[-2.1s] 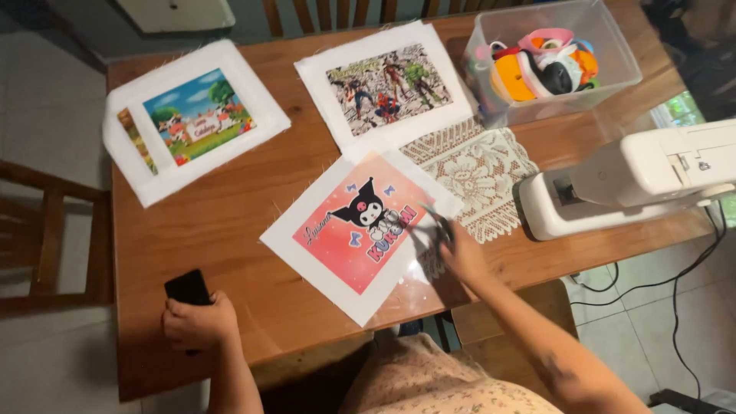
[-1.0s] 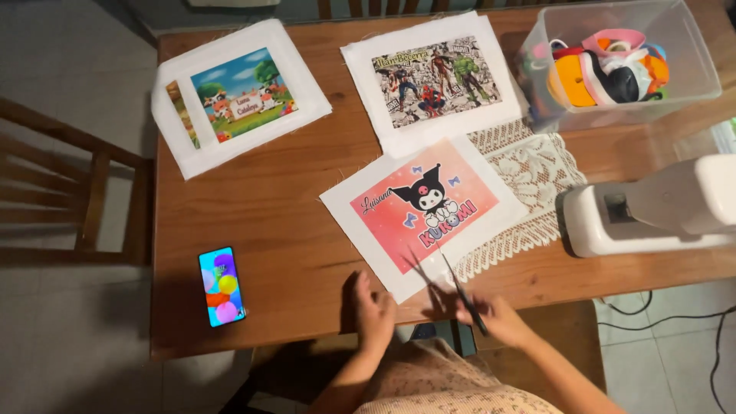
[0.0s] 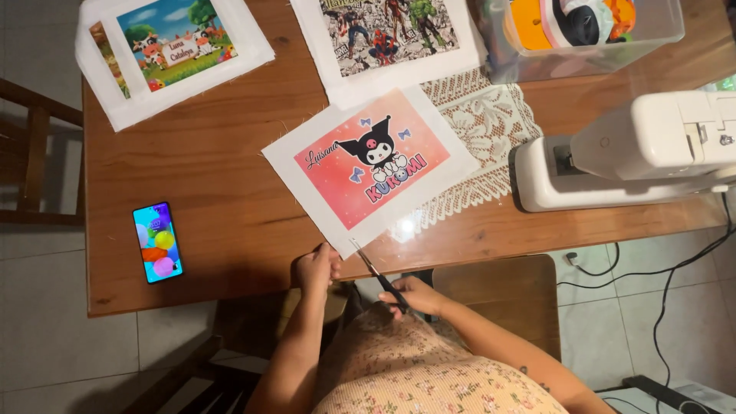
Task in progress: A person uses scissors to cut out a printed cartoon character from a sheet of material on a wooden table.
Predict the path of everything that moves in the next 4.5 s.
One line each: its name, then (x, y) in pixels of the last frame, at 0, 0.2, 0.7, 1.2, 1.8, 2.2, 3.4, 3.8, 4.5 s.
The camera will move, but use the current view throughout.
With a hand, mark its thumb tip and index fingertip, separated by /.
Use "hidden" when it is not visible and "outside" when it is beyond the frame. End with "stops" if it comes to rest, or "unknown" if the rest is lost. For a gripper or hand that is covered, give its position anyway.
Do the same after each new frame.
black-handled scissors: (376, 274) (367, 272) (366, 270) (365, 270) (365, 272) (364, 273) (364, 274) (362, 273) (356, 268)
left hand: (329, 244)/(337, 254) (326, 247)/(334, 260) (344, 244)/(341, 257) (346, 247)/(342, 254) (345, 247)/(341, 257) (344, 250)/(340, 258) (345, 252)/(342, 258) stops
right hand: (378, 298)/(389, 306) (367, 295)/(379, 302) (365, 295)/(381, 301) (364, 296)/(381, 303) (363, 298)/(380, 304) (361, 298)/(378, 305) (360, 300)/(379, 307) (359, 299)/(376, 306) (355, 294)/(371, 301)

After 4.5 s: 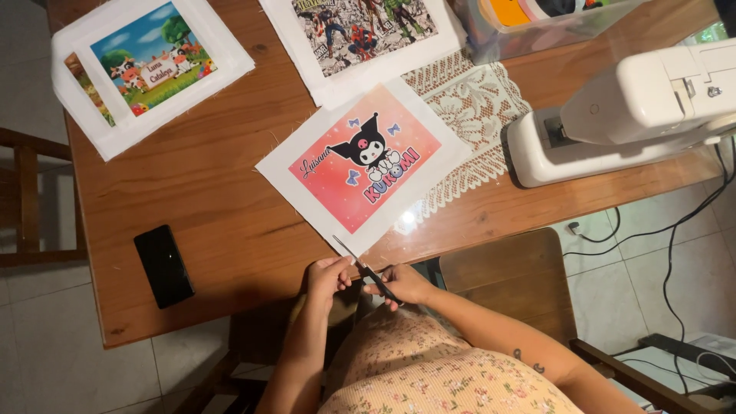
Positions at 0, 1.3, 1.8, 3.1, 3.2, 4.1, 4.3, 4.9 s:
black-handled scissors: (363, 267) (352, 261) (347, 257) (332, 243) (330, 243) (314, 228) (312, 226) (301, 219)
left hand: (351, 258)/(349, 261) (352, 263)/(353, 264) (350, 265)/(350, 264) (351, 275)/(357, 275) (353, 273)/(358, 275) (358, 272)/(359, 275) stops
right hand: (365, 292)/(383, 298) (364, 279)/(367, 288) (352, 271)/(361, 284) (336, 259)/(350, 270) (332, 258)/(350, 271) (317, 239)/(332, 252) (314, 241)/(331, 254) (303, 233)/(319, 248)

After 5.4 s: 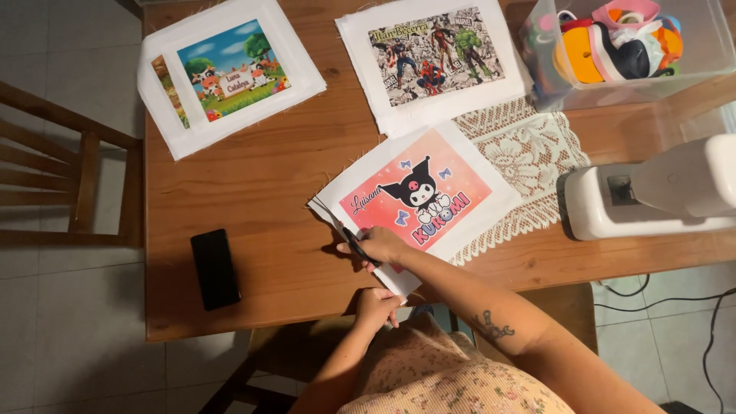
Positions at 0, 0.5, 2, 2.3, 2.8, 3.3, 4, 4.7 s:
black-handled scissors: (344, 230) (338, 224) (467, 190) (471, 215) (450, 229) (456, 250) (472, 223) (460, 318)
pink Kuromi printed fabric sheet: (414, 199) (414, 198) (411, 202) (421, 211) (394, 221) (411, 226) (407, 207) (410, 206)
white fabric strip: (371, 270) (364, 263) (318, 332) (310, 352) stops
left hand: (400, 300)/(403, 304) (401, 302)/(403, 306) (363, 339)/(359, 348) (417, 310)/(408, 280) (393, 282)/(376, 265) (388, 214)/(392, 187) (381, 244)/(372, 214) (379, 286)/(372, 280)
right hand: (344, 248)/(358, 258) (340, 242)/(349, 252) (478, 211)/(478, 186) (477, 236)/(489, 213) (466, 249)/(471, 222) (453, 271)/(465, 246) (459, 246)/(473, 234) (468, 339)/(467, 351)

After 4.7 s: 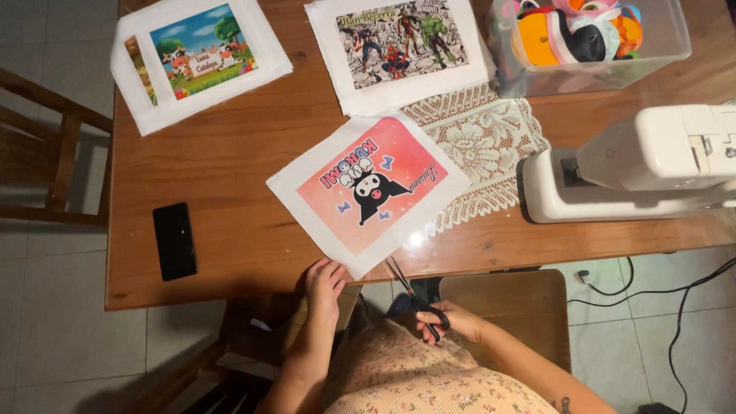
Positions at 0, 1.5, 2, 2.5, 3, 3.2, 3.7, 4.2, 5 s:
black-handled scissors: (413, 296) (381, 302) (374, 300) (374, 301) (375, 302) (375, 303) (371, 302) (366, 299) (361, 296)
left hand: (333, 262)/(330, 258) (350, 271)/(341, 273) (352, 274)/(344, 278) (352, 274)/(343, 279) (352, 275)/(344, 280) (352, 277)/(345, 281) (351, 280)/(345, 284) (352, 284)/(348, 286) (354, 288)/(351, 289)
right hand: (417, 315)/(418, 328) (378, 326)/(393, 333) (370, 325)/(387, 332) (369, 327)/(387, 333) (371, 330)/(390, 336) (372, 330)/(390, 337) (369, 329)/(387, 334) (363, 327)/(385, 331) (358, 322)/(378, 326)

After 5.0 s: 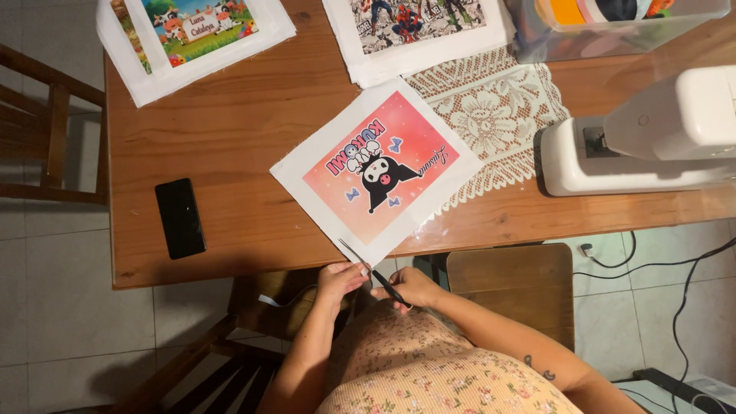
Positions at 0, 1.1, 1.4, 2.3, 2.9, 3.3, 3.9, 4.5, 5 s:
black-handled scissors: (373, 271) (363, 265) (360, 263) (347, 257) (342, 254) (340, 253) (334, 249) (326, 244) (318, 240)
pink Kuromi printed fabric sheet: (379, 170) (382, 174) (381, 176) (379, 181) (380, 183) stops
left hand: (363, 264)/(360, 265) (365, 270)/(361, 270) (367, 273)/(363, 271) (368, 279)/(368, 277) (371, 279)/(373, 281) (374, 278)/(375, 285) (380, 281)/(376, 282) (382, 286)/(380, 284) (383, 291)/(382, 291)
right hand: (370, 298)/(391, 301) (366, 291)/(378, 295) (363, 288)/(374, 293) (359, 279)/(365, 286) (349, 277)/(360, 284) (350, 274)/(361, 282) (336, 268)/(351, 274) (334, 261)/(347, 271) (325, 259)/(339, 268)

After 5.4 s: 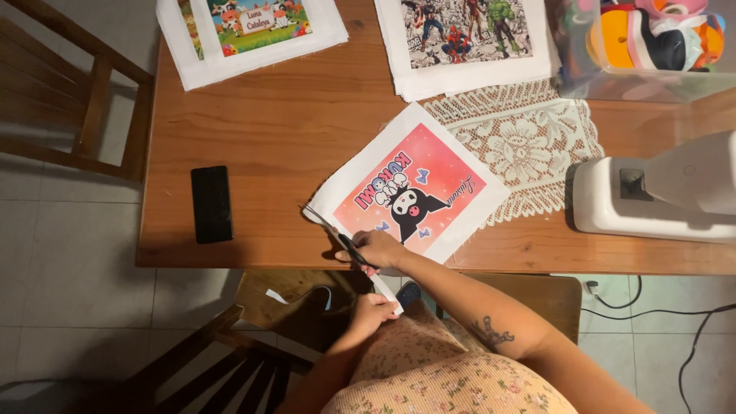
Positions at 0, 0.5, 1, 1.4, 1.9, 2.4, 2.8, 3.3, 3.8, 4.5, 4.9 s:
black-handled scissors: (340, 236) (334, 233) (327, 224) (336, 255) (406, 210) (365, 192) (357, 196) (425, 256) (397, 285) (385, 282) (382, 279)
pink Kuromi printed fabric sheet: (409, 197) (407, 196) (408, 195) (407, 196) (407, 197) (364, 199) (356, 171) (362, 166) stops
white fabric strip: (374, 277) (369, 275) (364, 269) (336, 284) (279, 288) stops
left hand: (398, 303)/(397, 305) (398, 303)/(396, 305) (397, 311)/(398, 312) (348, 318)/(342, 320) (351, 247)/(346, 250) (355, 270)/(333, 238) (360, 261)/(340, 232) (349, 249)/(336, 240) (341, 252)/(330, 248) (356, 252)/(347, 255) (358, 256)/(349, 257)
right hand: (345, 254)/(354, 264) (343, 252)/(351, 261) (323, 245)/(343, 247) (356, 268)/(352, 261) (434, 234)/(441, 211) (389, 204)/(386, 175) (377, 211)/(385, 187) (421, 276)/(428, 288) (395, 307)/(408, 313) (382, 306)/(397, 312) (379, 303)/(395, 310)

